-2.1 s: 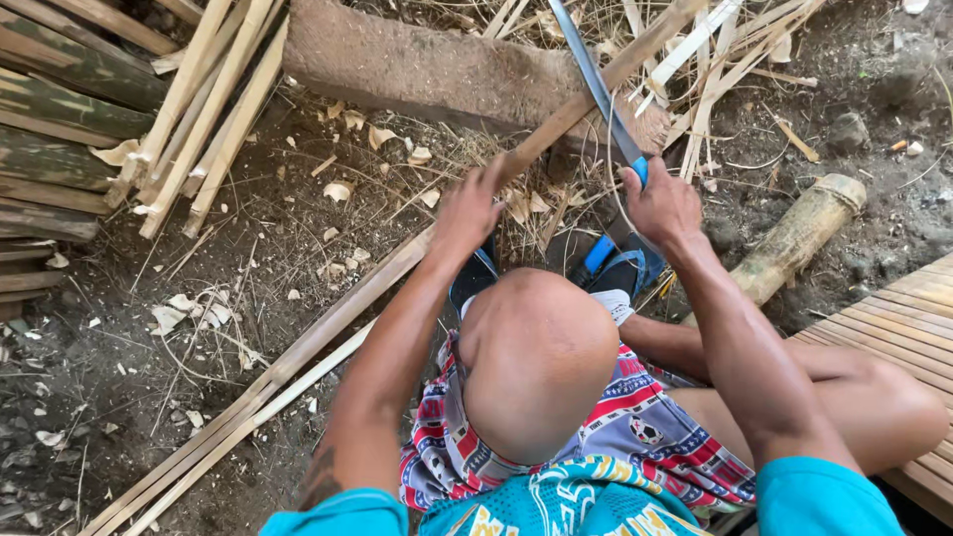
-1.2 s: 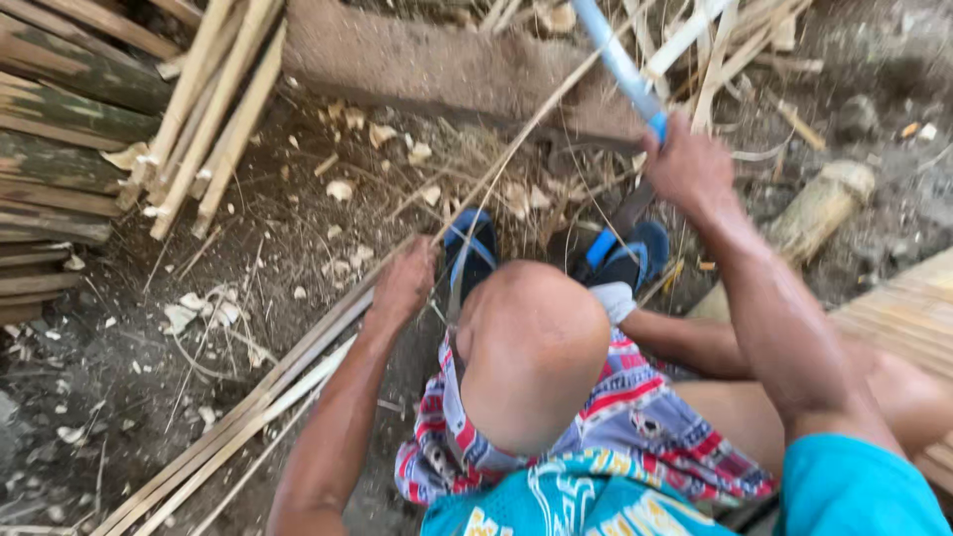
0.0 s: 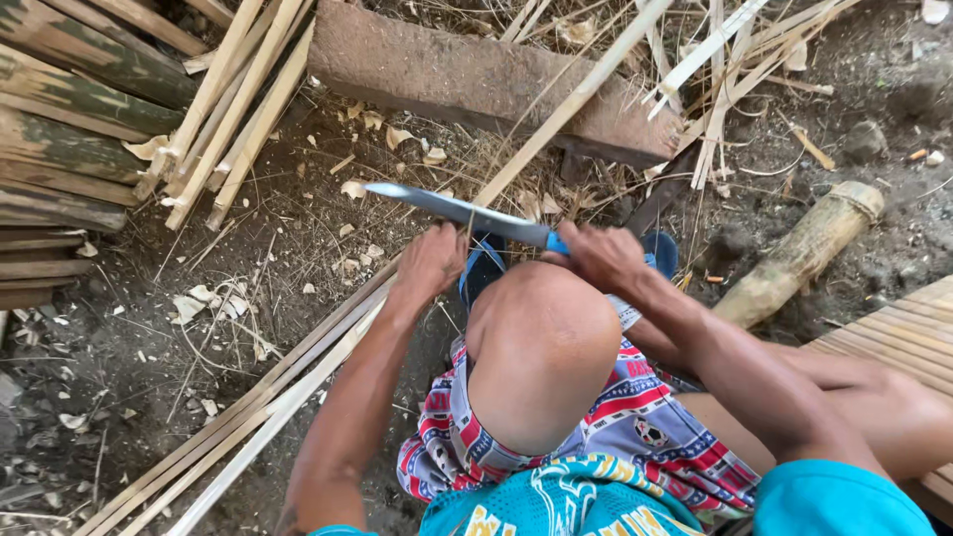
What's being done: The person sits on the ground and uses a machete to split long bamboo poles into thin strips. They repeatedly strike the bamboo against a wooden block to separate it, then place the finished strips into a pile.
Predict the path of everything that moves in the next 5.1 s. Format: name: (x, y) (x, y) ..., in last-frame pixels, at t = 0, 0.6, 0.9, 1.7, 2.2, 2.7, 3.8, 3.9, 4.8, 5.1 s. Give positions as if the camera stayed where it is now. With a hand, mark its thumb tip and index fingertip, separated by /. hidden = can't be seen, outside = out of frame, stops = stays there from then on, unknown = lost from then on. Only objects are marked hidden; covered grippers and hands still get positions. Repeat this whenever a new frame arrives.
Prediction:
machete with blue handle: (479, 217) (592, 94) (548, 118) (583, 90) (580, 100) (589, 87) (580, 126) (581, 89) outside (555, 37)
long thin bamboo strip: (444, 238) (426, 263) (439, 261) (487, 197) (407, 249) (293, 183) outside outside outside outside
left hand: (463, 231)/(451, 222) (444, 252)/(439, 256) (460, 240)/(453, 252) (501, 195)/(504, 195) (411, 247)/(415, 227) (259, 188)/(276, 158) outside outside outside outside
right hand: (547, 254)/(576, 238) (626, 166)/(653, 166) (582, 192)/(609, 190) (608, 169)/(631, 179) (618, 173)/(642, 173) (610, 170)/(625, 183) (597, 219)/(605, 196) (598, 194)/(603, 173) (558, 129)/(575, 120) (565, 113)/(580, 102)

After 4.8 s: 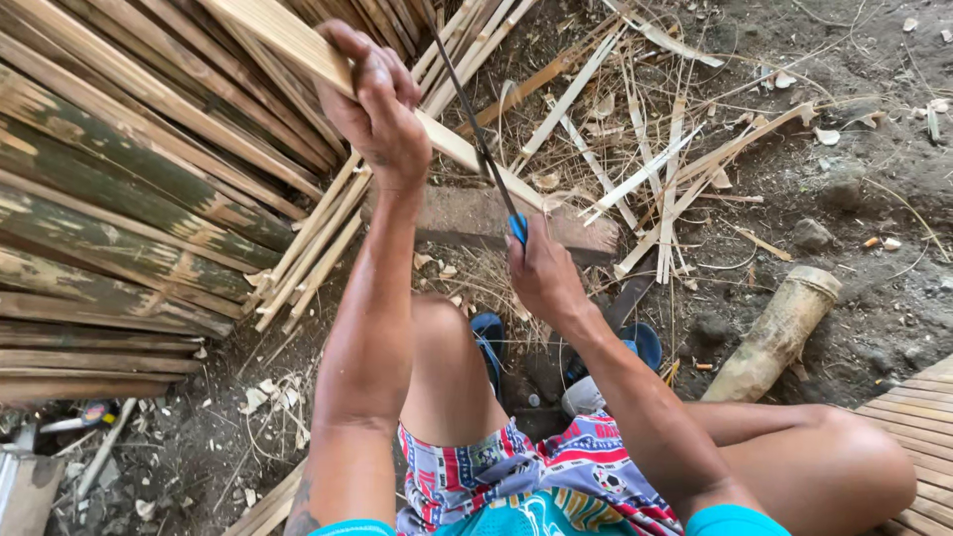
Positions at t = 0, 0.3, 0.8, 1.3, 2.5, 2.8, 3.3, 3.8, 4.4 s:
machete with blue handle: (482, 143) (516, 185) (526, 146) (545, 189) (571, 238) (491, 151) (539, 157) (557, 190) (570, 214)
long thin bamboo strip: (372, 89) (380, 93) (396, 91) (423, 95) (419, 103) (420, 99) (429, 116) (447, 104) (440, 100)
left hand: (371, 60)/(377, 52) (362, 54)/(370, 50) (369, 42)/(368, 31) (373, 23)/outside (363, 41)/(367, 11) (351, 57)/(394, 39) (355, 41)/(404, 59) (352, 44)/(412, 71) (333, 58)/(398, 19)
right hand: (515, 236)/(528, 231) (529, 230)/(541, 223) (553, 227)/(563, 215) (563, 236)/(576, 227) (571, 275)/(584, 269) (530, 255)/(527, 263) (564, 254)/(560, 273) (578, 255)/(578, 280) (574, 266)/(568, 289)

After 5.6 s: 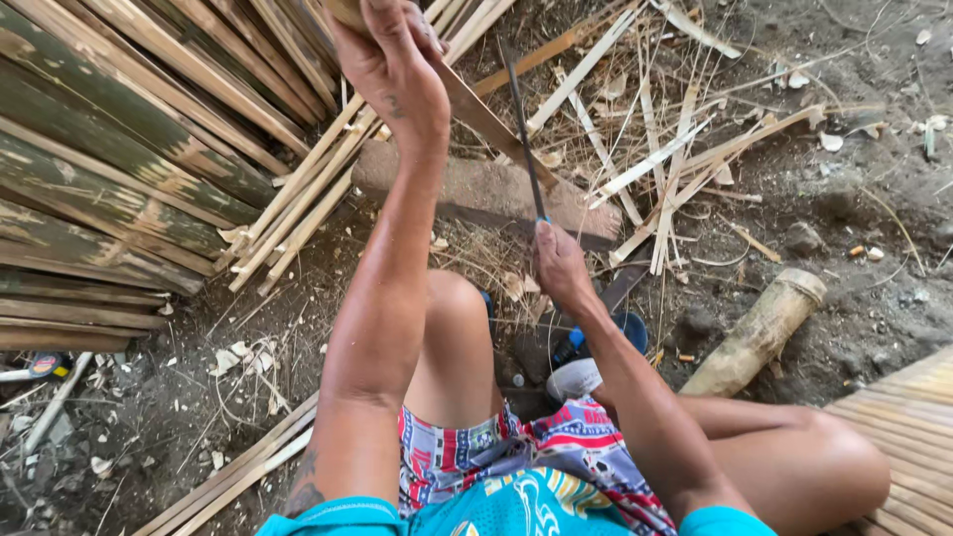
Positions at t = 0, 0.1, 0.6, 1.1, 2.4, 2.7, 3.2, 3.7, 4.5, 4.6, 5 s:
machete with blue handle: (524, 141) (507, 184) (568, 196) (508, 187) (394, 270) (389, 235) (367, 196) (380, 186) (471, 212) (495, 225) (569, 207)
long thin bamboo strip: (447, 86) (439, 89) (401, 76) (207, 259) (176, 476) (191, 450) (302, 432) stops
long pale bamboo slat: hidden hidden hidden (400, 136) (400, 136) (400, 136) (400, 136) (400, 136) (331, 163) (326, 163) (482, 220)
left hand: (371, 2)/outside (358, 3)/outside (368, 36)/(358, 1) (402, 216)/(385, 196) (338, 350)/(326, 347) (352, 293)/(350, 287) (384, 347)/(382, 347) (347, 250)/(326, 217) (274, 235)/(270, 233) (273, 219)/(277, 230) (482, 241)/(468, 234)
right hand: (542, 224)/(536, 251) (528, 243)/(528, 249) (574, 239)/(572, 262) (541, 247)/(557, 242) (443, 298)/(461, 287) (439, 266)/(455, 255) (419, 233)/(433, 221) (424, 229)/(443, 221) (488, 259)/(504, 256) (511, 271)/(529, 269) (574, 282)/(590, 283)

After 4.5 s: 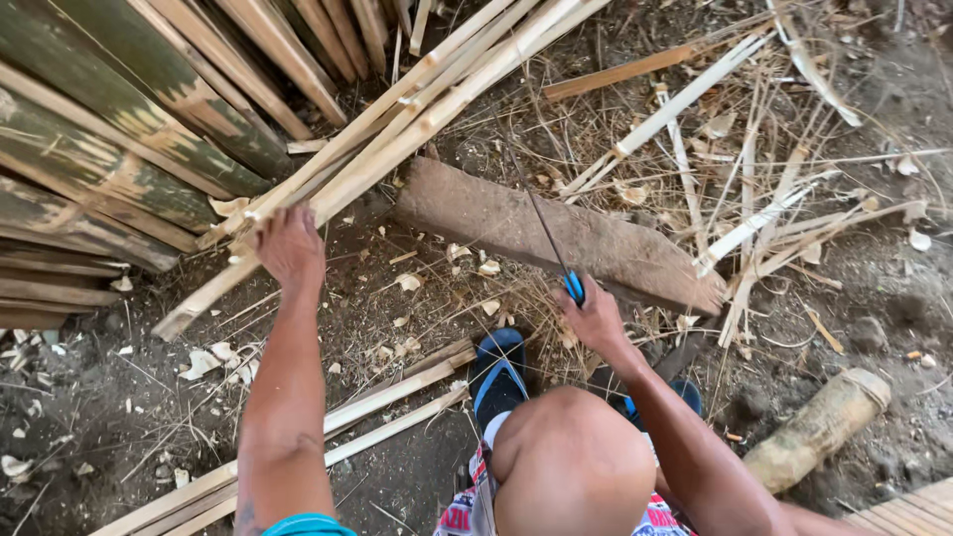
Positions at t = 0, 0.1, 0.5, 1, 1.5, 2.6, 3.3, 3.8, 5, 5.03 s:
machete with blue handle: (548, 234) (573, 255) (668, 259) (738, 224) (751, 211) (690, 274) (575, 303) (684, 254) (636, 267) (608, 266)
long pale bamboo slat: (402, 141) (397, 141) (570, 254) (695, 274) (695, 274) (586, 332) (543, 342) (523, 363) (526, 350) (525, 342)
brown wooden block: (558, 235) (558, 235) (558, 235) (558, 235) (577, 227) (584, 231) stops
left hand: (309, 208)/(304, 204) (312, 189)/(312, 202) (555, 272)/(537, 256) (578, 280)/(552, 271) (565, 243)/(530, 240) (567, 323)/(560, 337) (528, 333)/(518, 347) (501, 363)/(482, 371) (508, 355)/(493, 337) (510, 355)/(494, 338)
right hand: (558, 294)/(574, 292) (580, 313)/(599, 313) (652, 344)/(666, 347) (718, 315)/(742, 308) (712, 294)/(739, 287) (692, 354)/(712, 343) (628, 367)/(655, 366) (701, 326)/(720, 333) (655, 352)/(672, 348) (648, 355)/(664, 350)

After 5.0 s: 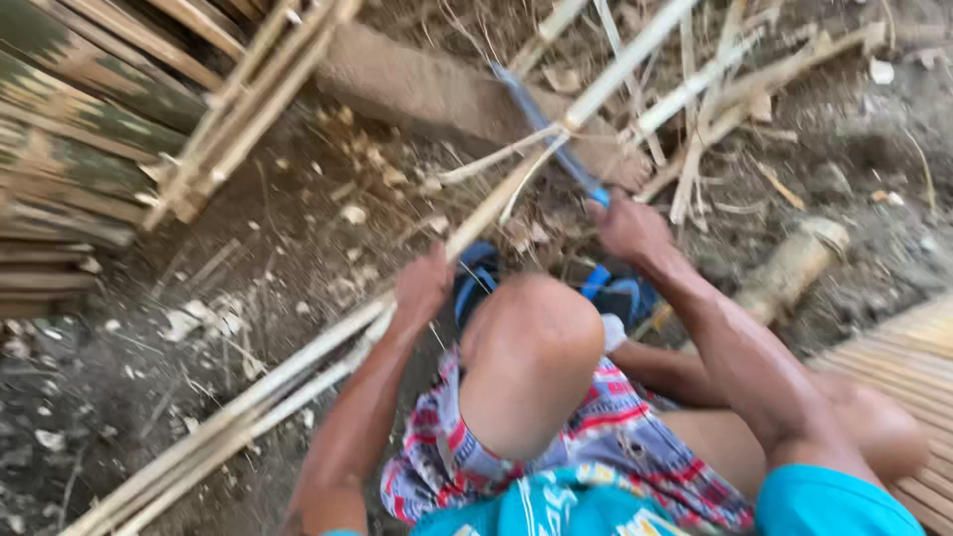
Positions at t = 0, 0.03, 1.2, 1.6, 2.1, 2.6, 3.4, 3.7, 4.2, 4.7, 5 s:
machete with blue handle: (554, 141) (527, 148) (510, 175) (612, 122) (595, 118) (490, 212) (602, 121) (586, 129) (623, 107) (629, 99) (631, 95)
long pale bamboo slat: (454, 247) (451, 239) (444, 243) (430, 272) (454, 253) (459, 253) (478, 225) (464, 249) (442, 280) (469, 251) (452, 251)
left hand: (454, 265)/(437, 252) (456, 264)/(439, 253) (458, 246)/(439, 242) (447, 285)/(419, 259) (455, 264)/(442, 247) (458, 260)/(446, 245) (533, 200)/(513, 189) (453, 263)/(438, 260) (457, 289)/(417, 248) (504, 216)/(496, 218) (447, 247)/(443, 246)
right hand: (588, 222)/(608, 215) (583, 227)/(601, 219) (555, 232)/(578, 223) (641, 183)/(663, 191) (613, 211)/(634, 211) (613, 210)/(625, 206) (620, 192)/(637, 203) (620, 170)/(642, 176) (655, 173)/(680, 180) (643, 173)/(664, 182) (651, 200)/(667, 198)

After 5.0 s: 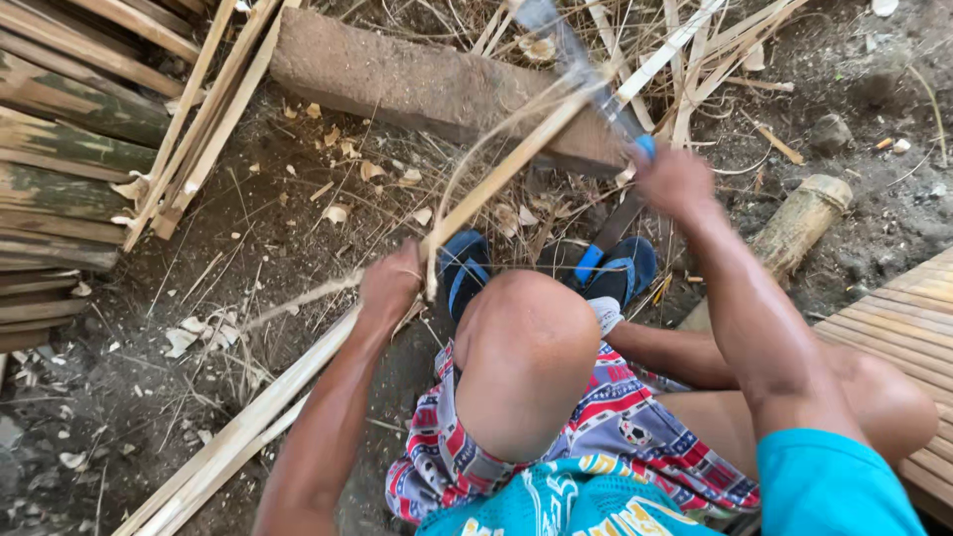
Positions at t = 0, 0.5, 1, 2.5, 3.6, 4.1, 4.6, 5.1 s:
machete with blue handle: (588, 77) (551, 104) (659, 84) (648, 131) (567, 174) (549, 147) (445, 192) (443, 218)
long pale bamboo slat: (414, 262) (396, 288) (376, 315) (454, 199) (474, 188) (419, 250) (421, 258) (414, 260)
left hand: (419, 254)/(417, 253) (409, 289)/(403, 280) (387, 306)/(381, 297) (495, 188)/(500, 182) (538, 137)/(535, 114) (433, 266)/(407, 224) (439, 236)/(432, 227) (430, 239)/(425, 235)
right hand: (620, 185)/(639, 180) (585, 176)/(605, 174) (644, 154)/(664, 160) (606, 241)/(600, 241) (570, 247)/(581, 248) (570, 232)/(582, 228) (514, 244)/(536, 241) (516, 249)/(539, 232)

